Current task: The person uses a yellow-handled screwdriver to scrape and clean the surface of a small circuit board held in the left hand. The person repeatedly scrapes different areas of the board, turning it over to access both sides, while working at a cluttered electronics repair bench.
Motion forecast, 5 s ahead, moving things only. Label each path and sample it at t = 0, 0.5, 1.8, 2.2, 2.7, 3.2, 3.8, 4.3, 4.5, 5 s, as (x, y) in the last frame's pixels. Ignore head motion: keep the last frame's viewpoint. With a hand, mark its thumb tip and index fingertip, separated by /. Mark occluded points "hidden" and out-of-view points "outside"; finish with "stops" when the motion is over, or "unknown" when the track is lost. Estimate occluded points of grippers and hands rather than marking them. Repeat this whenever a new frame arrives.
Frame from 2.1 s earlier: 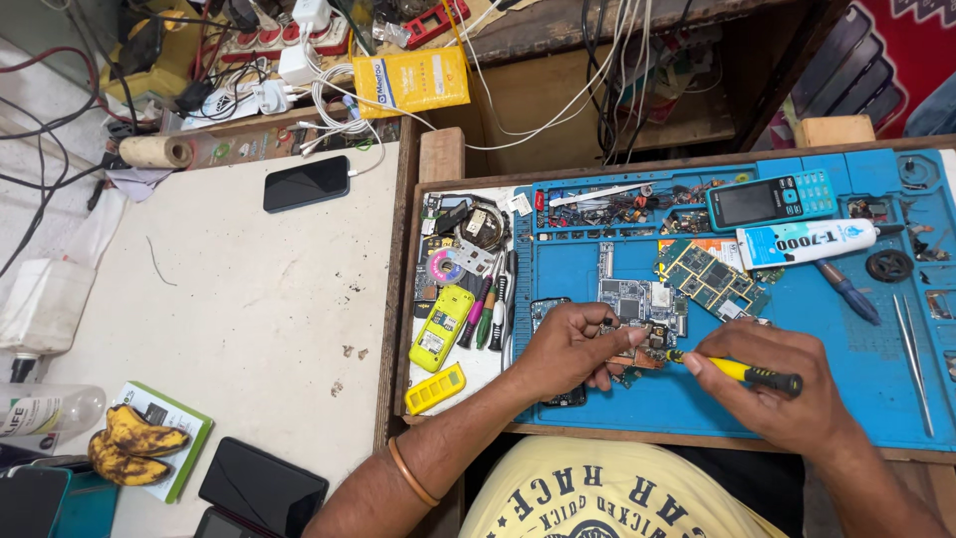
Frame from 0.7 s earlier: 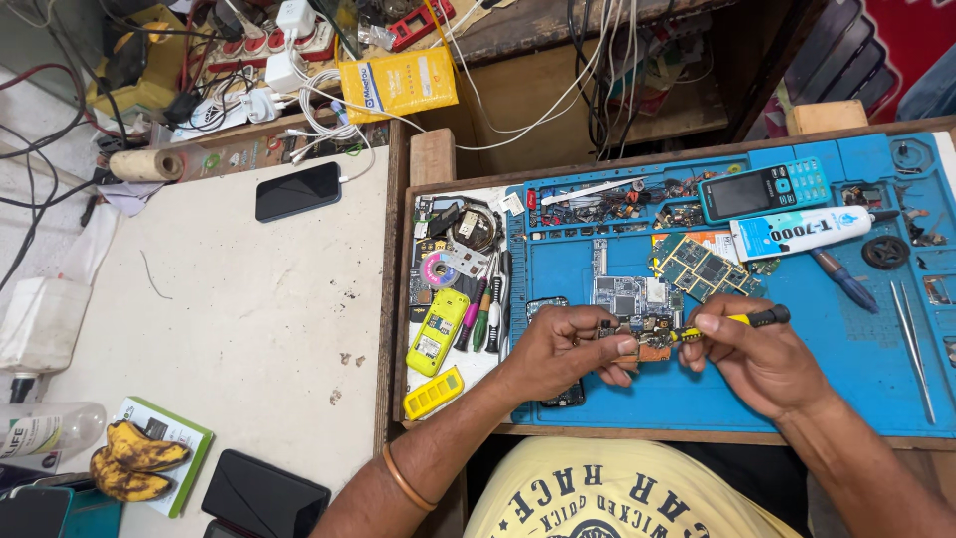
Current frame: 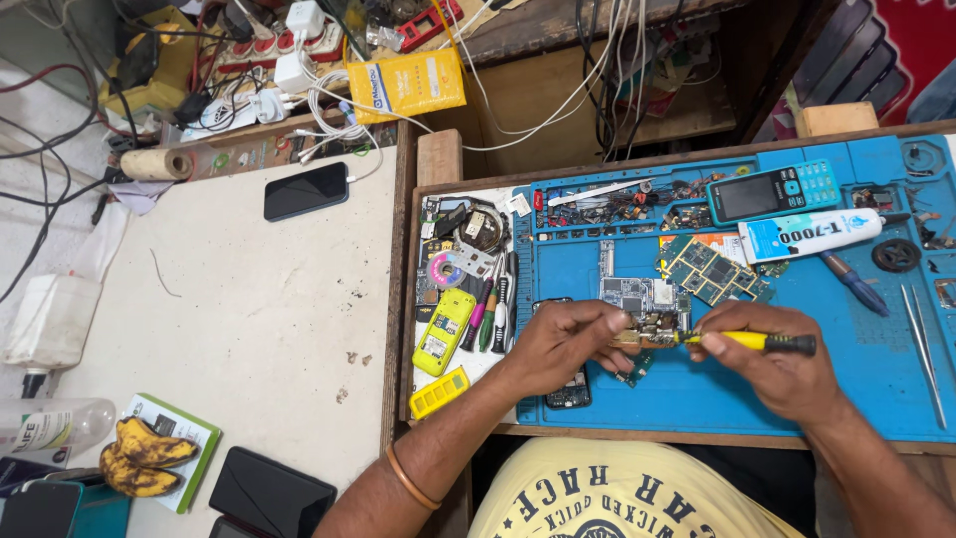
yellow and black screwdriver: (744, 341) (720, 370) (724, 336) (727, 336) (692, 389) (722, 330) (728, 330) (735, 334) (741, 354) (694, 396)
left hand: (617, 319)/(636, 328) (621, 329)/(633, 337) (618, 313)/(629, 328) (628, 327)/(635, 333) (619, 314)/(630, 320) (624, 310)/(632, 322) (623, 321)/(647, 327) (623, 322)/(650, 343) (618, 318)/(643, 346) (617, 306)/(637, 334)
right hand: (710, 341)/(703, 347) (683, 374)/(685, 357) (700, 330)/(686, 338) (703, 334)/(688, 336) (661, 379)/(665, 360) (702, 328)/(693, 337) (716, 326)/(702, 331) (717, 333)/(700, 337) (705, 355)/(695, 349) (665, 383)/(672, 364)

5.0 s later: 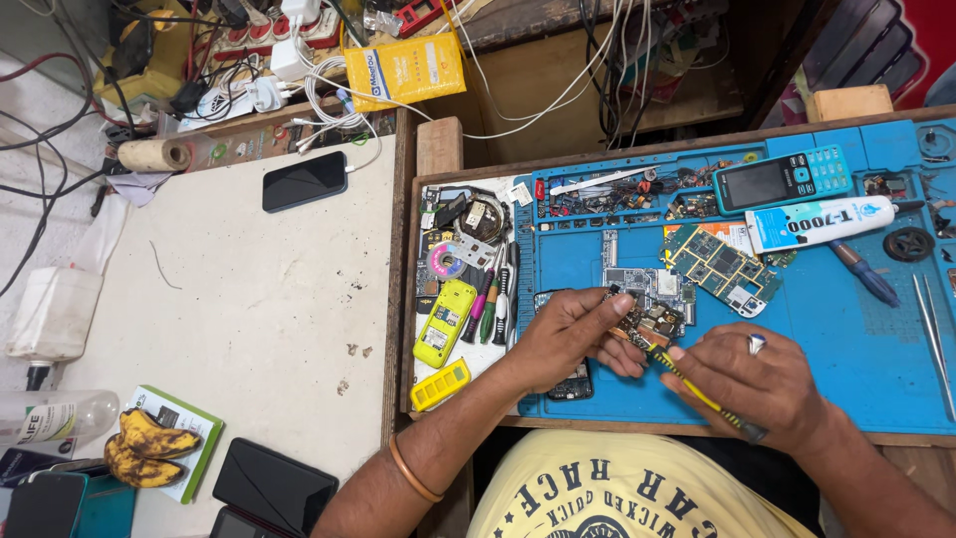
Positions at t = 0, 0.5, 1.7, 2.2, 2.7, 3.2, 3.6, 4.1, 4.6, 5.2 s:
yellow and black screwdriver: (698, 390) (717, 346) (695, 365) (711, 343) (733, 337) (738, 344) (719, 359) (707, 366) (675, 388) (773, 338)
small circuit board with copper patch: (648, 321) (643, 297) (633, 292) (632, 299) (633, 294) (638, 301) (634, 298) (644, 324) (646, 338) (665, 362)
left hand: (620, 299)/(640, 328) (618, 301)/(622, 311) (629, 320)/(628, 262) (630, 323)/(629, 265) (604, 296)/(610, 246) (611, 305)/(630, 266) (620, 311)/(618, 253) (632, 359)/(640, 275) (651, 373)/(651, 302) (643, 388)/(675, 330)
right hand: (669, 377)/(676, 358) (691, 357)/(687, 318) (672, 362)/(666, 325) (687, 350)/(678, 317) (703, 340)/(703, 309) (701, 340)/(707, 314) (686, 347)/(687, 327) (675, 344)/(677, 322) (668, 356)/(662, 329) (720, 321)/(708, 324)

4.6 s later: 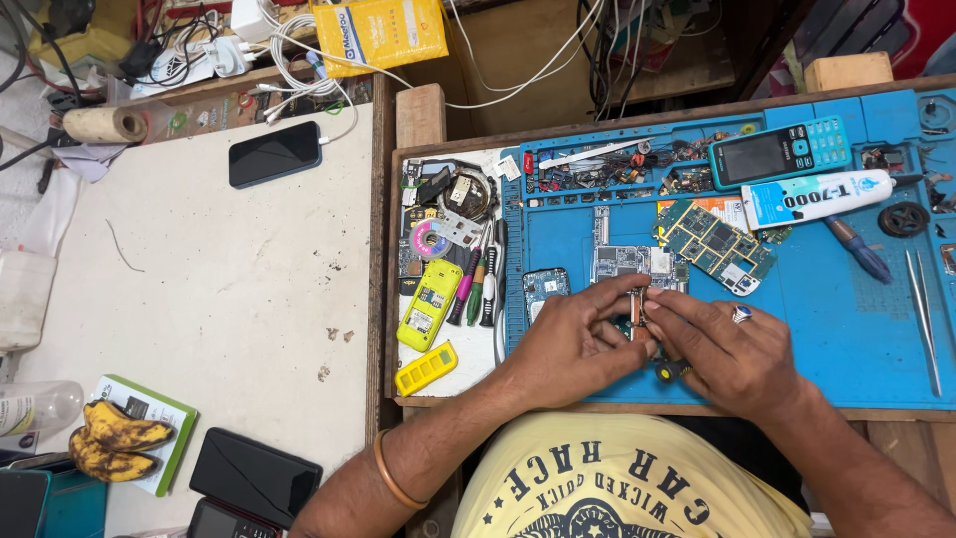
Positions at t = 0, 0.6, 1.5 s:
yellow and black screwdriver: (665, 366) (765, 314) (767, 290)
small circuit board with copper patch: (636, 315) (655, 339) (625, 319)
left hand: (641, 352)/(642, 279) (633, 366)/(665, 307) (638, 329)/(647, 287)
right hand: (658, 333)/(653, 306) (712, 298)/(699, 300) (721, 275)/(709, 282)

